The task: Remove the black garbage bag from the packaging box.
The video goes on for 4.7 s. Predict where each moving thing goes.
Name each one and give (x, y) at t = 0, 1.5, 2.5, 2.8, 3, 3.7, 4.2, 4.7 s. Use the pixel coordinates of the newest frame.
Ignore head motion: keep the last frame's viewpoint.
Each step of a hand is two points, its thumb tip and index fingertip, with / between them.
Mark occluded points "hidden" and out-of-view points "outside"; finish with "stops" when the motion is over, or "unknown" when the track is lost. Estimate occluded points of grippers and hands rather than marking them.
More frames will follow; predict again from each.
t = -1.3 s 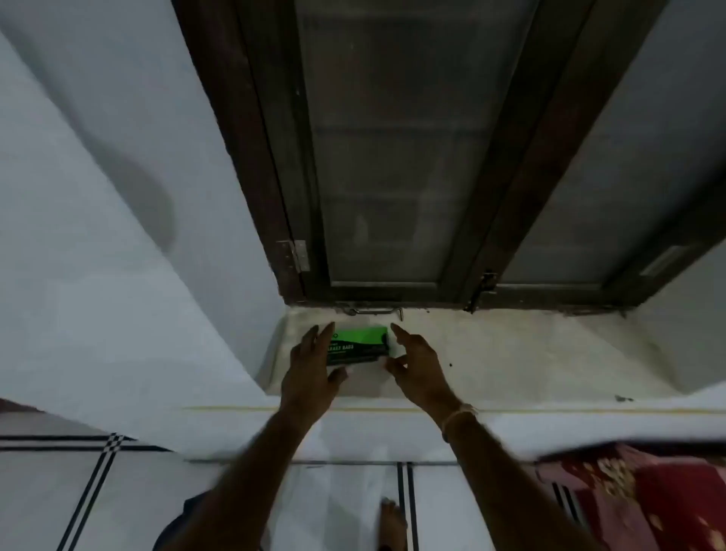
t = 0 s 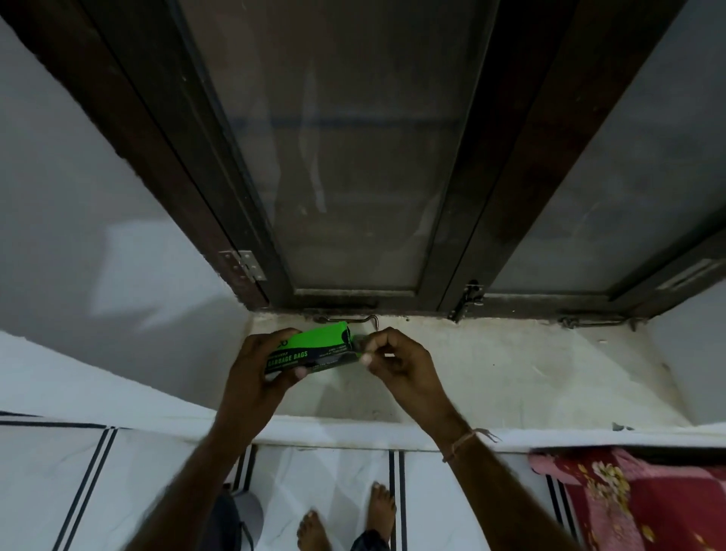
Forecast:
green and black garbage bag box: (312, 349) (320, 333) (303, 341) (300, 344) (300, 341) (302, 338) (305, 358) (301, 363)
roll of black garbage bags: hidden hidden (347, 336) (346, 340) (346, 339) (369, 342) (395, 348) (327, 393)
left hand: (304, 369)/(292, 332) (312, 358)/(314, 315) (299, 374)/(301, 327) (302, 373)/(299, 328) (298, 372)/(298, 330) (291, 366)/(292, 324) (307, 373)/(284, 334) (304, 369)/(325, 357)
right hand: (364, 354)/(367, 352) (369, 338)/(365, 328) (359, 337)/(357, 338) (352, 336)/(351, 333) (351, 341)/(351, 339) (360, 345)/(370, 328) (411, 364)/(414, 346) (340, 375)/(343, 375)

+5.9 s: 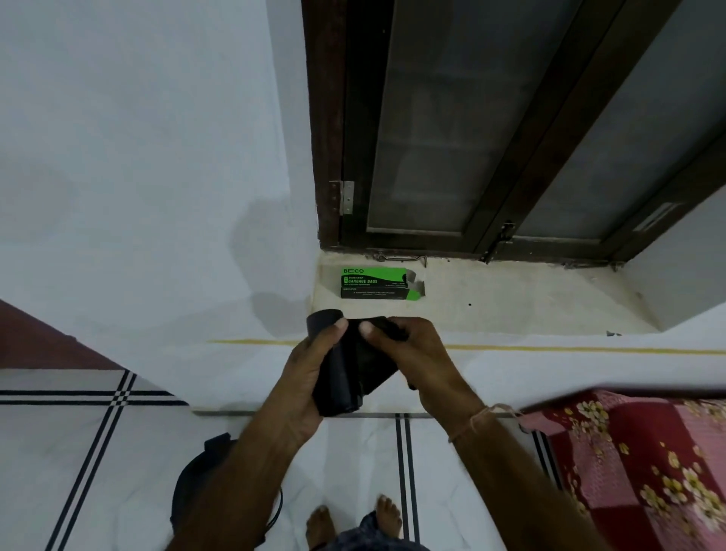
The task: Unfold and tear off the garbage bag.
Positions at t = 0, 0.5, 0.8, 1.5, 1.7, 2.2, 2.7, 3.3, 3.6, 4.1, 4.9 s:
roll of black garbage bags: (335, 362) (365, 354) (375, 345) (399, 347) (402, 349) (406, 347) (399, 354) (410, 358) (411, 363) (410, 365) (384, 335)
single black garbage bag: (377, 358) (413, 346) (419, 340) (434, 335) (443, 344) (445, 335) (449, 346) (459, 357) (460, 365) (463, 362) (436, 356)
left hand: (348, 321)/(361, 322) (379, 311)/(391, 315) (388, 306)/(398, 309) (407, 306)/(415, 307) (409, 303)/(420, 310) (415, 306)/(422, 311) (407, 314)/(420, 318) (419, 315)/(425, 326) (417, 317)/(438, 339) (412, 317)/(429, 334) (373, 312)/(386, 309)
right hand: (367, 319)/(366, 339) (414, 296)/(394, 317) (423, 304)/(420, 317) (442, 303)/(429, 304) (434, 301)/(423, 320) (447, 300)/(426, 308) (439, 313)/(432, 325) (436, 330)/(432, 345) (435, 336)/(430, 339) (445, 317)/(448, 343) (402, 365)/(397, 327)

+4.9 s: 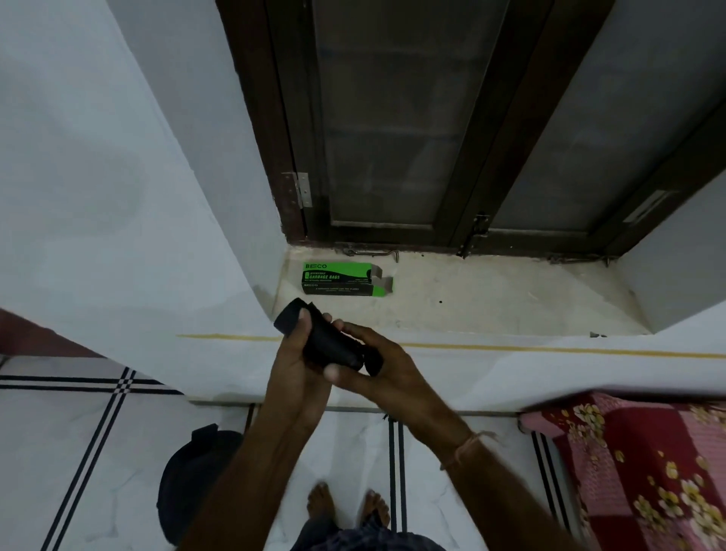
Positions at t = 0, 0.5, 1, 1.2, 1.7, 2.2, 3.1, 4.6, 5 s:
green and black garbage bag box: (338, 278) (338, 278) (342, 274) (341, 268) (345, 273) (346, 277) (358, 273) (350, 277) (343, 273)
roll of black garbage bags: (319, 336) (384, 302) (409, 281) (409, 285) (416, 268) (420, 266) (423, 268) hidden hidden
single black garbage bag: (371, 360) (418, 364) (443, 328) (451, 322) (459, 307) (467, 301) (463, 304) (417, 290) (414, 289)
left hand: (308, 312)/(327, 308) (351, 285)/(353, 278) (334, 291)/(329, 262) (333, 286)/(329, 258) (340, 291)/(334, 262) (337, 298)/(332, 268) (349, 296)/(346, 258) (345, 301)/(333, 271) (335, 301)/(324, 267)
right hand: (328, 369)/(335, 328) (400, 305)/(391, 295) (426, 281)/(421, 279) (425, 279)/(417, 280) (433, 266)/(422, 262) (435, 276)/(429, 253) (430, 278)/(423, 257) (393, 289)/(394, 272) (390, 276)/(402, 263)

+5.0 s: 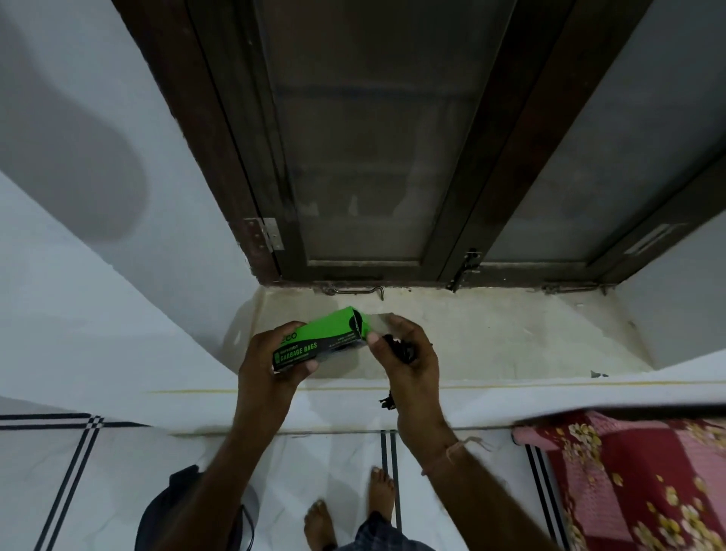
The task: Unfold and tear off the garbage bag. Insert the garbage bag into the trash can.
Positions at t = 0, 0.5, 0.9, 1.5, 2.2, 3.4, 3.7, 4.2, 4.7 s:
green and black garbage bag box: (319, 340) (312, 340) (315, 342) (328, 348) (335, 328) (323, 339) stops
single black garbage bag: (402, 352) (391, 352) (392, 342) (397, 358) (392, 343) outside outside outside outside
left hand: (312, 364)/(298, 326) (300, 367)/(293, 325) (303, 367)/(298, 324) (319, 368)/(317, 328) (328, 347)/(319, 311) outside outside outside outside
right hand: (373, 339)/(386, 319) (366, 341)/(372, 313) (366, 341)/(364, 322) (376, 333)/(376, 341) (367, 342)/(374, 326) outside outside outside outside

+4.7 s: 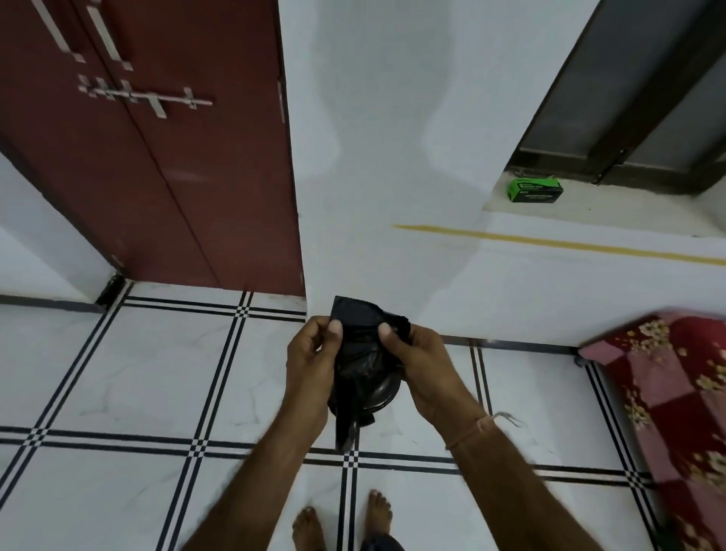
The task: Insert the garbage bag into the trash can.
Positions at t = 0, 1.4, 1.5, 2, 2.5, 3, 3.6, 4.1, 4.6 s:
single black garbage bag: (363, 354) (375, 345) (380, 344) (392, 344) (392, 342) (392, 341) (390, 350) (373, 313) (382, 333)
left hand: (340, 318)/(348, 326) (354, 298)/(365, 313) (359, 299)/(348, 312) (368, 295)/(383, 317) (343, 316)/(351, 328) (378, 296)/(376, 291) (417, 330)/(405, 321) (335, 305)/(355, 304) (291, 312)/(324, 311)
right hand: (381, 328)/(368, 326) (384, 317)/(385, 341) (386, 319)/(390, 343) (392, 320)/(402, 331) (425, 300)/(406, 314) (415, 288)/(396, 302) (398, 303)/(398, 325) (425, 298)/(413, 311) (439, 298)/(418, 311)

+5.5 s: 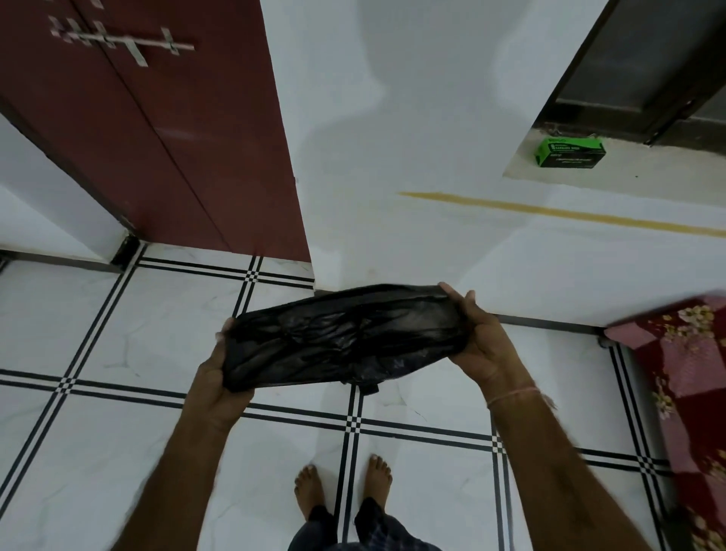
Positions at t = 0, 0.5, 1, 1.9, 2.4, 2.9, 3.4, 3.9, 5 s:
single black garbage bag: (346, 337) (359, 353) (357, 363) (371, 350) (371, 329) (377, 348) (365, 334) (363, 328) (364, 320)
left hand: (227, 333)/(243, 319) (316, 326)/(326, 345) (284, 326)/(308, 325) (330, 320)/(339, 320) (338, 325)/(340, 319) (356, 337)/(355, 344) (321, 321)/(335, 322) (326, 321)/(328, 314) (325, 307)/(329, 306)
right hand: (467, 293)/(442, 289) (391, 333)/(375, 344) (429, 311)/(395, 312) (430, 308)/(406, 309) (428, 311)/(406, 310) (418, 324)/(403, 333) (417, 313)/(396, 319) (412, 300)/(393, 312) (421, 293)/(397, 300)

